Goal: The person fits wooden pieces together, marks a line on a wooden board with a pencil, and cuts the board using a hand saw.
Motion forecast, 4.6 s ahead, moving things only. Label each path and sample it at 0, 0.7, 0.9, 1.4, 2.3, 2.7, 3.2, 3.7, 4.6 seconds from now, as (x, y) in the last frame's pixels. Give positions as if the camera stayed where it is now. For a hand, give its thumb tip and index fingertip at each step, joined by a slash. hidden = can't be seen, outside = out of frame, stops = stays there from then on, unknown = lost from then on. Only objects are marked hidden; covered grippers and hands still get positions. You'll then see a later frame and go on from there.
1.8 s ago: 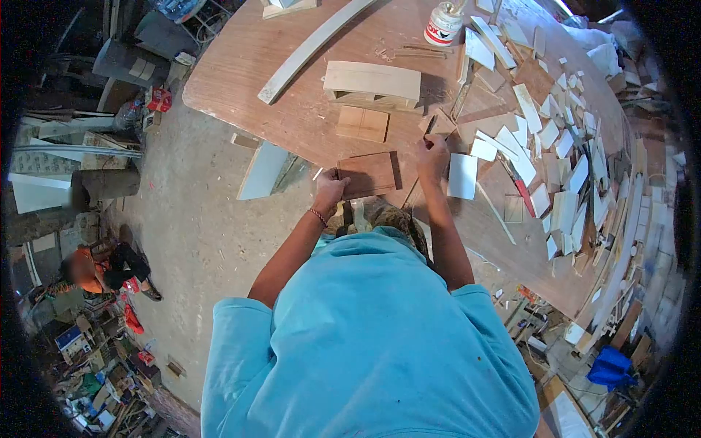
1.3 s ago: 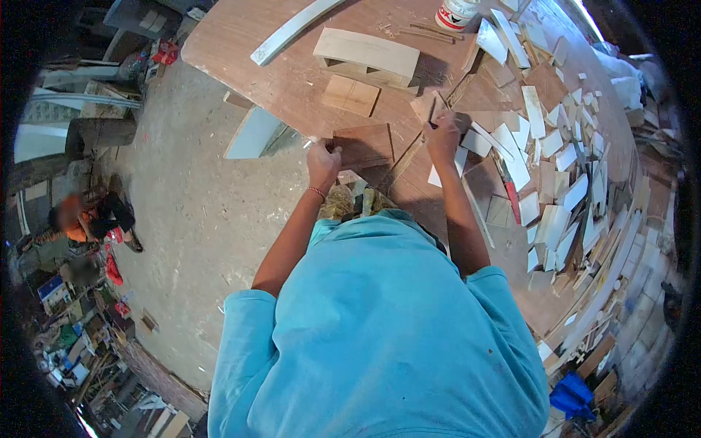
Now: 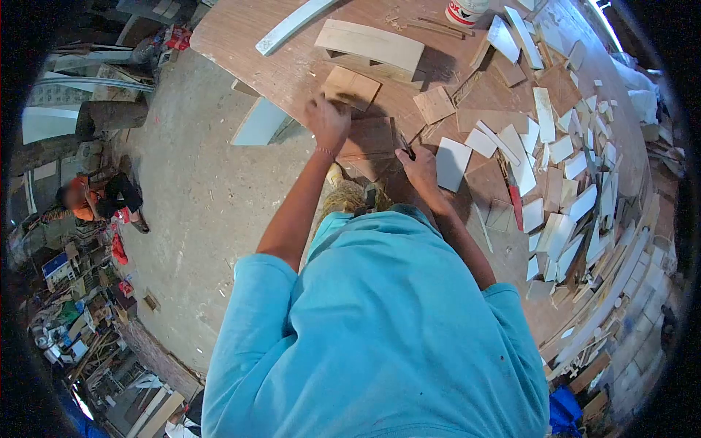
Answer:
reddish-brown wooden board: (367, 139) (398, 138) (421, 142) (444, 226) (553, 315) (568, 314) (571, 337) (540, 369) (532, 369)
dark pencil: (406, 146) (462, 135) (463, 149) (448, 153) (448, 153) (448, 153) hidden hidden hidden
hand saw with brown wooden handle: (585, 238) (585, 238) (585, 238) (585, 238) (582, 242) (581, 229) (574, 342) (522, 408) (517, 400)
left hand: (351, 111)/(324, 93) (374, 151)/(376, 139) (392, 154)/(393, 143) (411, 229)/(416, 224) (552, 320)/(556, 314) (565, 320)/(569, 313) (577, 338)/(576, 336) (546, 370)/(546, 370) (539, 367)/(542, 372)
right hand: (398, 153)/(409, 152) (453, 141)/(462, 136) (470, 152)/(483, 142) (451, 254)/(455, 245) (562, 298)/(574, 296) (565, 284)/(571, 281) (559, 378)/(558, 372) (512, 420)/(508, 416) (518, 414)/(515, 411)

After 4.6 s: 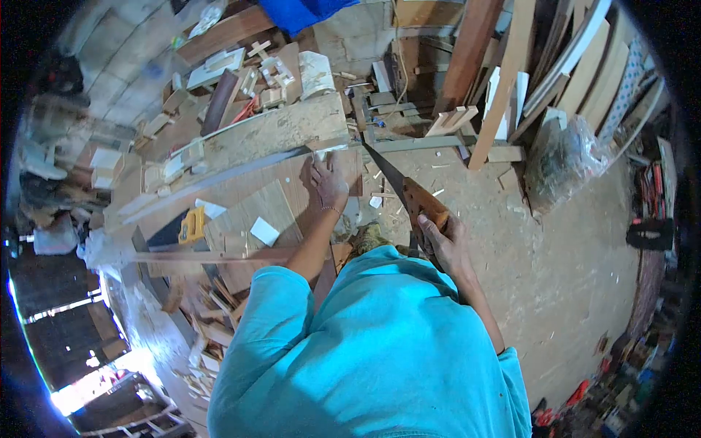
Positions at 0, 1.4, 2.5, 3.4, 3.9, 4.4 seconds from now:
hand saw with brown wooden handle: (403, 188) (360, 200) (360, 201) (359, 200) (366, 202) (361, 182)
left hand: (330, 175)/(326, 153) (344, 164)/(346, 147) (343, 167)/(344, 147) (339, 173)/(340, 154) (343, 167)/(344, 149) (341, 164)/(344, 146)
right hand: (422, 216)/(423, 216) (362, 257)/(373, 243) (364, 257)/(375, 244) (360, 257)/(371, 243) (368, 260)/(376, 247) (365, 233)/(372, 225)

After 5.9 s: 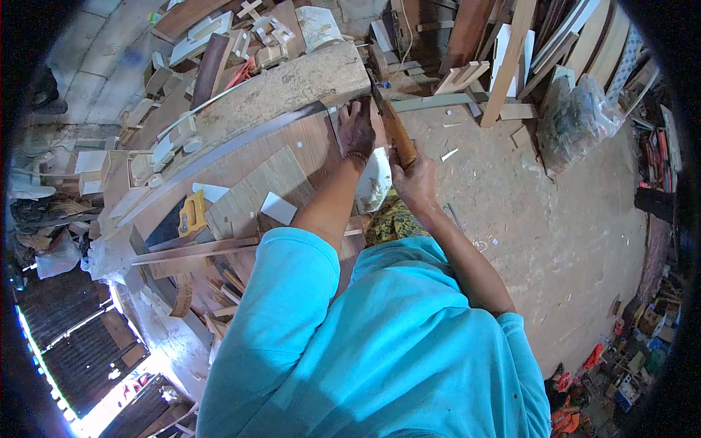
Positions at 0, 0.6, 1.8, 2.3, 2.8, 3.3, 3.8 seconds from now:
right hand: (393, 160)/(400, 149) (394, 152)/(400, 146) (401, 172)/(407, 158) (402, 174)/(408, 160) (393, 167)/(399, 154) (408, 164)/(414, 154) (404, 170)/(409, 163)

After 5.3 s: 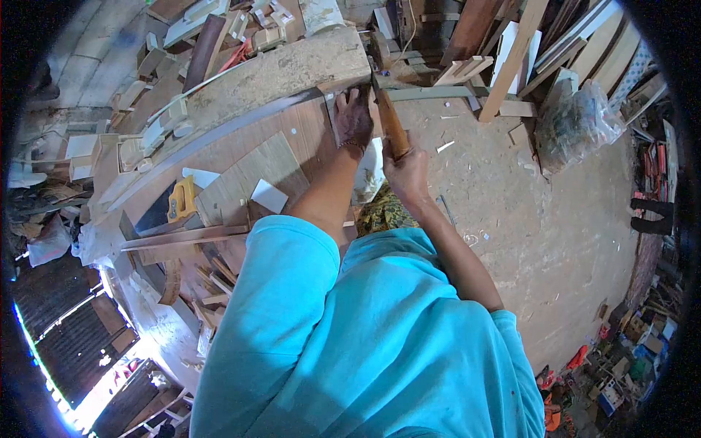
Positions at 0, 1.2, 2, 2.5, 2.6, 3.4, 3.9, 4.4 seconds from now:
hand saw with brown wooden handle: (380, 94) (389, 90) (393, 92) (393, 91) (391, 94) (405, 87) (401, 101) (399, 103)
right hand: (387, 145)/(393, 139) (392, 146)/(403, 144) (397, 139)/(404, 134) (398, 140)/(406, 138) (393, 149)/(402, 145) (418, 132)/(426, 133) (408, 152)/(417, 146) (408, 156)/(415, 149)

